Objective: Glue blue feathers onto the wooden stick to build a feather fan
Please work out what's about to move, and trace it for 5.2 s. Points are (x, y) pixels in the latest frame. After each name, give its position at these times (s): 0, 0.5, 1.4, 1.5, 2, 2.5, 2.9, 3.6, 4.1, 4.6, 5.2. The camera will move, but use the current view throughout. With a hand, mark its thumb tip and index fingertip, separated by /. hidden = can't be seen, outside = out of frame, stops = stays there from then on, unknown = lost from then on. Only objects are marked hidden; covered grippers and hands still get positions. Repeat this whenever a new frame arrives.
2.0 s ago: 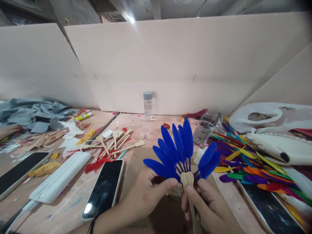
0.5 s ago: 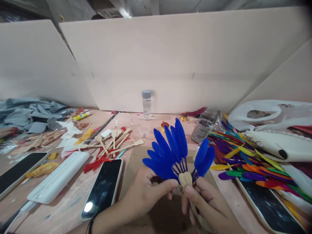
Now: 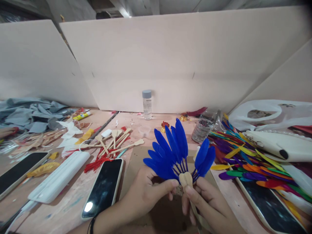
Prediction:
left hand: (179, 181)/(176, 189) (179, 182)/(176, 190) (180, 182)/(175, 190) (180, 182)/(176, 190) (180, 183)/(177, 190) (180, 182)/(177, 191) (180, 182)/(177, 190) (176, 173)/(174, 181) (161, 153)/(156, 159) (170, 160)/(168, 158) (176, 170)/(174, 169)
right hand: (185, 185)/(181, 200) (184, 183)/(181, 199) (183, 185)/(180, 200) (183, 185)/(180, 200) (183, 186)/(181, 200) (183, 185)/(179, 200) (183, 186)/(180, 201) (182, 181)/(181, 196) (180, 180)/(180, 194) (181, 178)/(178, 188) (180, 178)/(176, 185)

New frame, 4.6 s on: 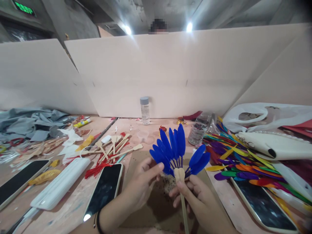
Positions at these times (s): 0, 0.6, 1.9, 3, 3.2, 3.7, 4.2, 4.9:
left hand: (165, 162)/(165, 161) (171, 171)/(171, 171) (175, 181)/(171, 192) (175, 183)/(174, 194) (175, 183)/(174, 196) (175, 182)/(174, 195) (176, 186)/(178, 191) (171, 179)/(173, 183)
right hand: (176, 179)/(175, 189) (175, 178)/(173, 186) (173, 185)/(172, 194) (176, 185)/(175, 198) (175, 186)/(175, 199) (176, 186)/(175, 199) (175, 184)/(175, 195) (175, 186)/(176, 198)

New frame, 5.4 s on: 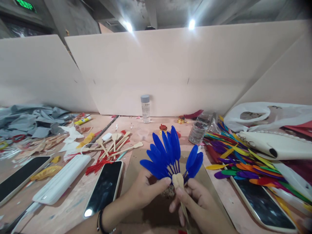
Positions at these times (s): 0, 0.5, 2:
left hand: (173, 178)/(174, 180) (161, 160)/(160, 159) (152, 152)/(151, 156)
right hand: (175, 185)/(174, 196) (173, 181)/(175, 193) (172, 173)/(172, 182)

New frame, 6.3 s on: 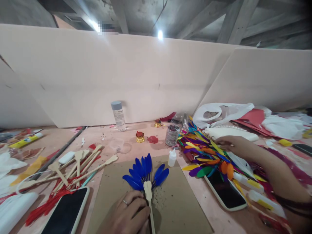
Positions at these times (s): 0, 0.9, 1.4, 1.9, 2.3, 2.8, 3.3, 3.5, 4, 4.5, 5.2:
blue feather fan on wooden stick: (147, 180) (147, 180) (147, 180) (147, 181) (143, 176) (142, 160) (152, 180) (152, 183) stops
loose blue feather: hidden (217, 139) (162, 178) (167, 166) (172, 158) (182, 148) (195, 173) (196, 183) (191, 185) (178, 174) (175, 179)
right hand: (225, 148)/(214, 146) (220, 131)/(221, 136) (166, 168)/(169, 168) (159, 170)/(163, 173) (168, 161)/(167, 164) (180, 151)/(177, 148) (189, 177)/(189, 165) (188, 190)/(190, 185) (181, 191)/(183, 185) (167, 182)/(170, 178) (164, 185)/(165, 178)

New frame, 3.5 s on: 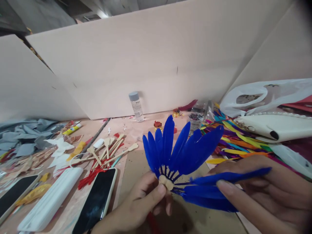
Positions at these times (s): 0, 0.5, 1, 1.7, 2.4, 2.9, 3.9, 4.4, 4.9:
blue feather fan on wooden stick: (172, 170) (173, 172) (173, 172) (171, 172) (169, 170) (168, 169) (162, 165) (158, 161) (156, 157)
loose blue feather: (227, 177) (220, 178) (202, 164) (198, 169) (192, 162) (189, 161) (246, 119) (212, 169) (212, 169)
left hand: (165, 184)/(164, 194) (166, 186)/(165, 196) (170, 186)/(167, 192) (171, 184)/(166, 190) (170, 179)/(166, 187) (169, 178)/(165, 187) (164, 173)/(162, 181) (164, 167)/(160, 174) (164, 167)/(160, 170)
right hand: (218, 184)/(219, 179) (207, 184)/(210, 178) (189, 172)/(192, 168) (185, 174)/(186, 167) (186, 167)/(185, 161) (187, 161)/(184, 156) (236, 119)/(240, 120) (250, 147)/(244, 145) (281, 161)/(264, 158)

